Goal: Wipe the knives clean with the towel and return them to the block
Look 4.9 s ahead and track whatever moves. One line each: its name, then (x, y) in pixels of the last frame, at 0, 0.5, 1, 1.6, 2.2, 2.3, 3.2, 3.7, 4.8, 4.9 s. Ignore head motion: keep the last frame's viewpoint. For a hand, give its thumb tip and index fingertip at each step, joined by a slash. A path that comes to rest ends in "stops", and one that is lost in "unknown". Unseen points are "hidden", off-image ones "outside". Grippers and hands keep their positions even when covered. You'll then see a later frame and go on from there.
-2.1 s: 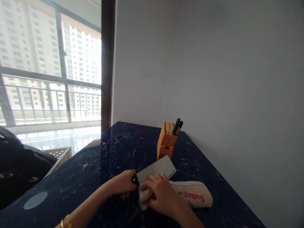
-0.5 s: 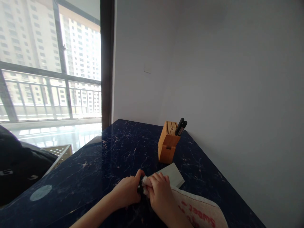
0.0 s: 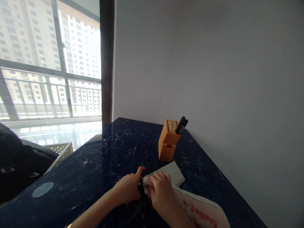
left hand: (137, 190)/(145, 169) (135, 190)/(145, 168) (135, 190)/(144, 162) stops
right hand: (151, 184)/(147, 185) (150, 183)/(146, 182) (150, 180)/(145, 180) (151, 183)/(145, 182) (151, 184)/(146, 183) (150, 179)/(144, 177) (150, 182)/(146, 182) (150, 183)/(146, 182) (150, 186)/(145, 185) (150, 182)/(145, 181)

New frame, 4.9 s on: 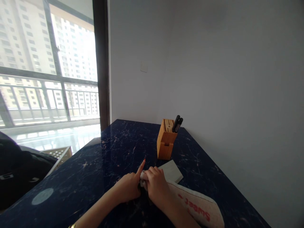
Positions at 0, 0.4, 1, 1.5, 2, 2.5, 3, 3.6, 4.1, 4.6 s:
steel cleaver with black handle: (166, 171) (163, 169) (168, 171) (167, 171) (152, 185) (156, 183) (155, 174) (150, 172) (142, 143) (142, 146)
white towel with red lettering: (187, 199) (191, 200) (187, 199) (187, 199) (200, 198) (213, 206) (195, 199) (222, 198) (216, 194) (216, 194)
left hand: (135, 188)/(144, 160) (135, 188)/(144, 160) (135, 188)/(144, 161) (135, 188)/(144, 161) (134, 188)/(144, 161) (135, 188)/(144, 161) (134, 188)/(144, 162) (129, 179)/(138, 166) (137, 160)/(134, 159) (134, 161)/(135, 155)
right hand: (148, 180)/(143, 180) (148, 185)/(146, 185) (147, 180)/(144, 179) (148, 181)/(144, 178) (162, 169)/(159, 166) (172, 169)/(170, 167) (157, 194)/(154, 190) (183, 163)/(181, 161) (178, 165)/(177, 164) (178, 166)/(176, 165)

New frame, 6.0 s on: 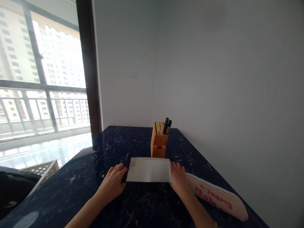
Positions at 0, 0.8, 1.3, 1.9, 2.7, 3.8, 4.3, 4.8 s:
steel cleaver with black handle: (144, 170) (141, 165) (147, 176) (147, 178) (147, 171) (146, 169) (149, 167) (147, 178)
white towel with red lettering: (208, 193) (215, 197) (194, 185) (192, 182) (175, 180) (179, 184) (176, 182) (191, 185)
left hand: (123, 179)/(128, 174) (127, 180)/(123, 176) (139, 193)/(132, 186) (143, 191)/(132, 189) (140, 189)/(133, 189) stops
right hand: (171, 174)/(168, 165) (177, 168)/(174, 163) (165, 166)/(161, 166) (160, 171)/(157, 169) (148, 183)/(144, 180) (151, 178)/(147, 176) (145, 185)/(141, 174) (160, 169)/(158, 166)

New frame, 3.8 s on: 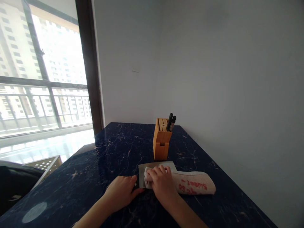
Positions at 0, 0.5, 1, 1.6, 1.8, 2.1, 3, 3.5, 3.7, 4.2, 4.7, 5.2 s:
steel cleaver with black handle: (148, 166) (152, 165) (150, 176) (149, 177) (148, 178) (150, 177) (149, 177) (149, 177) (149, 176) (149, 176) (146, 176) (143, 177)
white towel with red lettering: (183, 182) (181, 181) (196, 184) (195, 184) (193, 183) (196, 184) (194, 183) (194, 184) (194, 184) (195, 184) (188, 183) (183, 181)
right hand: (154, 176)/(150, 174) (148, 183)/(144, 172) (163, 167)/(160, 163) (164, 169)/(160, 168) (163, 168)/(158, 168) (164, 167)/(161, 167) (162, 171)/(159, 167) (163, 172)/(159, 170) (163, 172)/(159, 170) (164, 170)/(160, 168) (157, 168)/(153, 165) (152, 172)/(148, 166)

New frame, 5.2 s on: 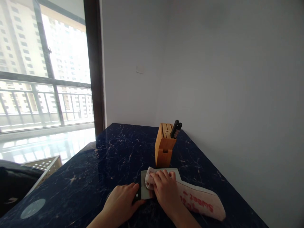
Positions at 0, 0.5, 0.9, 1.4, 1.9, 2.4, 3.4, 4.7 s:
steel cleaver with black handle: (145, 187) (145, 183) (150, 183) (150, 184) (151, 183) (147, 184) (150, 185) (155, 172)
white towel with red lettering: (188, 196) (190, 196) (196, 198) (196, 197) (197, 197) (192, 195) (194, 195) (188, 198)
right hand: (154, 182)/(150, 175) (157, 182)/(153, 178) (164, 176)/(159, 170) (163, 179)/(157, 170) (164, 176)/(160, 168) (158, 181)/(153, 173) (160, 180)/(155, 171) (155, 186)/(150, 177)

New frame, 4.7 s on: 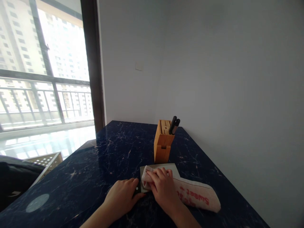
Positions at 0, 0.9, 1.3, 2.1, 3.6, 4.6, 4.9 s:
steel cleaver with black handle: (153, 167) (148, 178) (154, 168) (151, 181) (151, 169) stops
white towel with red lettering: (185, 191) (194, 197) (182, 195) (200, 200) (186, 194) (179, 193) (183, 194)
right hand: (153, 180)/(148, 171) (158, 184)/(155, 181) (148, 184)/(142, 180) (164, 170)/(161, 166) (153, 184)/(147, 177) (145, 190)/(141, 184) (148, 191)/(147, 187)

